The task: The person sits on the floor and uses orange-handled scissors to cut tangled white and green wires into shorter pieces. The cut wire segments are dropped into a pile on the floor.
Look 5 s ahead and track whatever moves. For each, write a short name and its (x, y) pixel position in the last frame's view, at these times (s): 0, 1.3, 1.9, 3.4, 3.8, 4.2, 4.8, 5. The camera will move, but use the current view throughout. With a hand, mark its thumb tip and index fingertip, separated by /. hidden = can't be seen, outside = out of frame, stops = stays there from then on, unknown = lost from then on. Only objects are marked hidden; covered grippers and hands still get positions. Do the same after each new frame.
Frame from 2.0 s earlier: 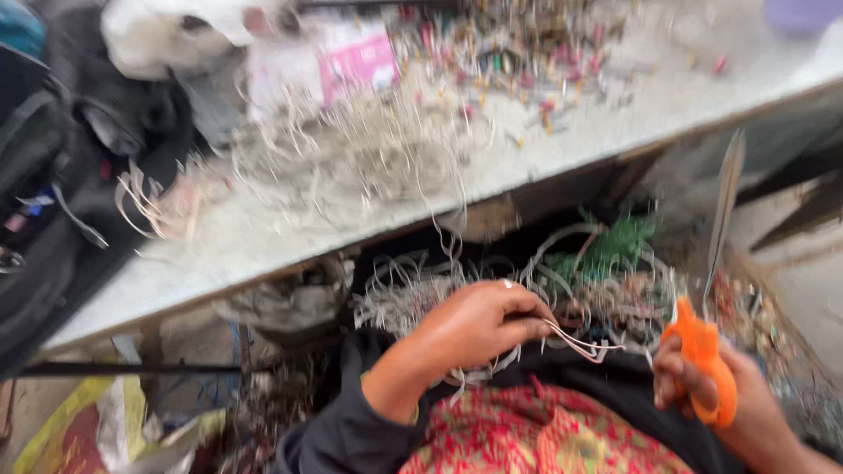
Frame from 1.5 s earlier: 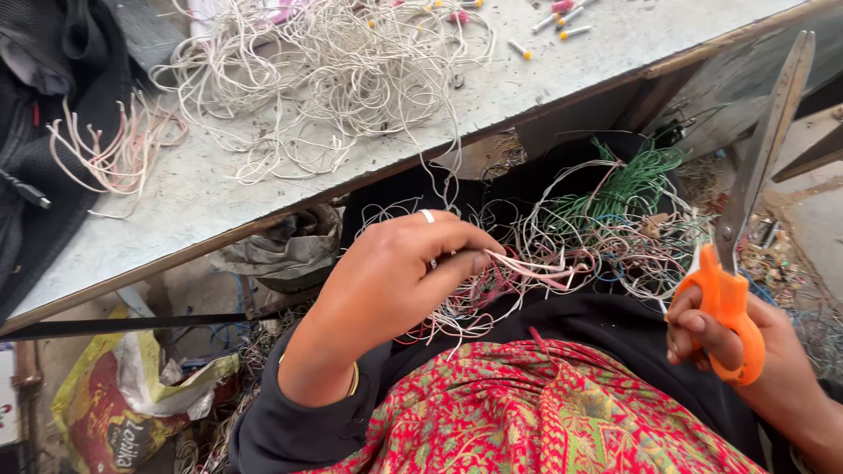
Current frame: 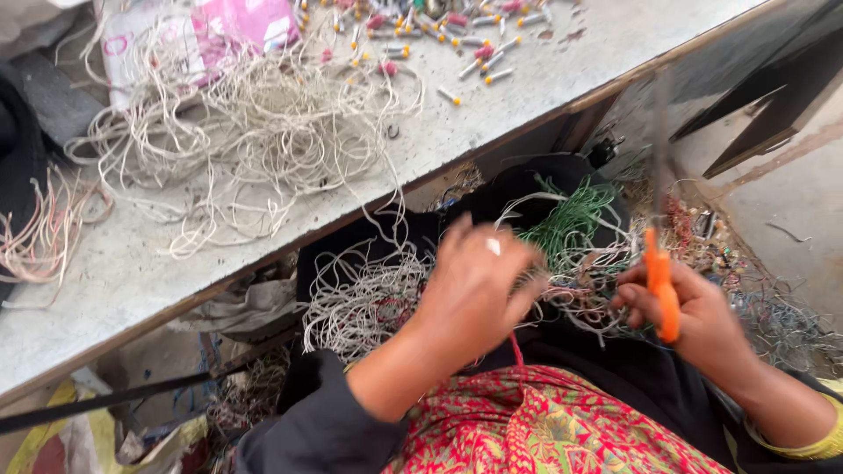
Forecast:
orange-handled scissors: (657, 237) (784, 232) (746, 176) (639, 224) (623, 248) (562, 264) (580, 260) (699, 247)
green wire bundle: (569, 224) (571, 256) (568, 273) (462, 247) (462, 309) (418, 331) (315, 335) (273, 331)
tangle of white and multicoloured wires: (487, 287) (485, 296) (449, 299) (462, 299) (462, 305) (476, 301) (475, 296) (484, 291)
left hand: (536, 286)/(527, 265) (541, 275)/(511, 186) (522, 291)/(505, 217) (476, 236)/(461, 213) (473, 304)/(495, 299) (424, 319)/(454, 308) (310, 321)/(339, 302) (251, 300)/(281, 256)
right hand: (636, 292)/(627, 281) (681, 261)/(701, 245) (649, 242)/(672, 223) (615, 292)/(605, 276) (592, 316)/(593, 288) (556, 340)/(560, 319) (583, 328)/(582, 303) (642, 277)/(652, 257)

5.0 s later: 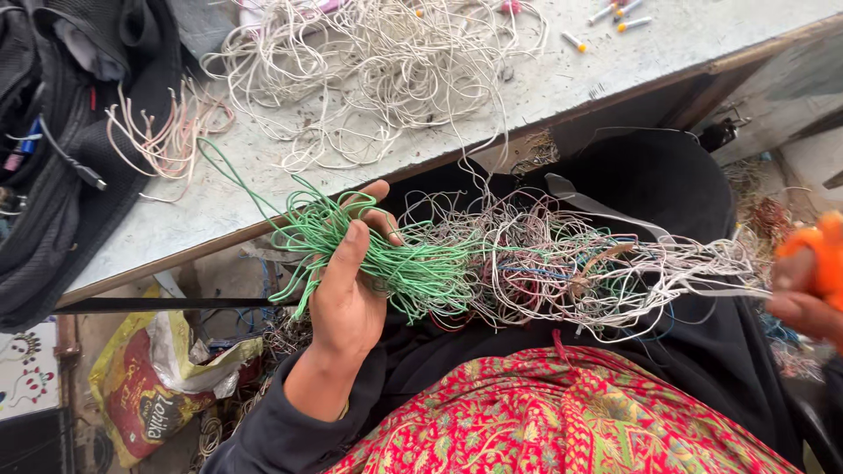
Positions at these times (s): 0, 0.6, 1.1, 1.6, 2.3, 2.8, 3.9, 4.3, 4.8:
orange-handled scissors: (810, 250) (680, 280) (645, 259) (620, 242) (621, 249) (601, 268) (616, 238) (605, 245) (608, 234)
green wire bundle: (369, 257) (221, 273) (329, 283) (452, 330) (472, 308) (450, 270) (136, 373) (491, 321) (497, 317)
tangle of white and multicoloured wires: (547, 266) (513, 270) (510, 266) (502, 262) (519, 262) (543, 264) (516, 261) (502, 256) (508, 253)
left hand: (355, 222)/(380, 187) (139, 245)/(183, 213) (357, 274)/(379, 243) (475, 355)/(464, 323) (511, 321)/(509, 276) (482, 251)/(490, 244) (151, 303)/(164, 251) (520, 354)/(498, 266) (526, 342)/(500, 269)
right hand: (731, 274)/(747, 254) (688, 336)/(666, 300) (653, 300)/(654, 272) (616, 298)/(616, 287) (617, 315)/(620, 310) (606, 330)/(614, 319) (627, 299)/(615, 277) (622, 298)/(612, 276) (631, 286)/(617, 264)

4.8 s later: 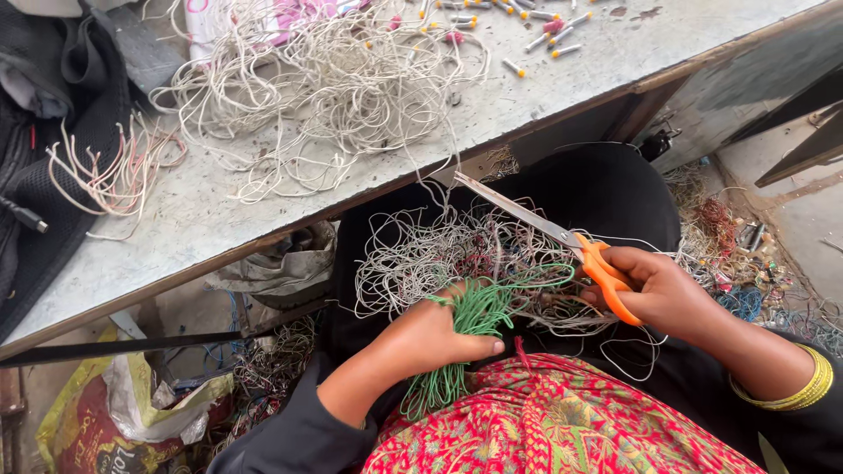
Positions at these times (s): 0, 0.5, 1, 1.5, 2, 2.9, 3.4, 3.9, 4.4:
orange-handled scissors: (570, 242) (575, 238) (591, 229) (574, 246) (575, 291) (661, 103) (608, 13) (594, 14) (578, 14)
green wire bundle: (468, 329) (409, 329) (245, 333) (226, 306) (354, 296) (133, 303) (237, 306) (326, 291) (350, 275)
tangle of white and multicoloured wires: (474, 266) (498, 270) (489, 277) (478, 268) (496, 265) (442, 265) (442, 265) (442, 265) (467, 254)
left hand: (496, 352)/(469, 282) (448, 335)/(431, 321) (197, 279)/(245, 319) (180, 261)/(209, 281) (386, 284)/(382, 263) (38, 261)/(91, 267) (258, 289)/(273, 288) (343, 273)/(366, 261) (366, 259)/(356, 226)
right hand: (595, 291)/(581, 271) (588, 292)/(576, 266) (594, 302)/(575, 277) (592, 307)/(573, 274) (583, 340)/(579, 323) (642, 123)/(632, 104) (615, 64)/(607, 38) (474, 345)/(441, 265) (491, 325)/(473, 317)

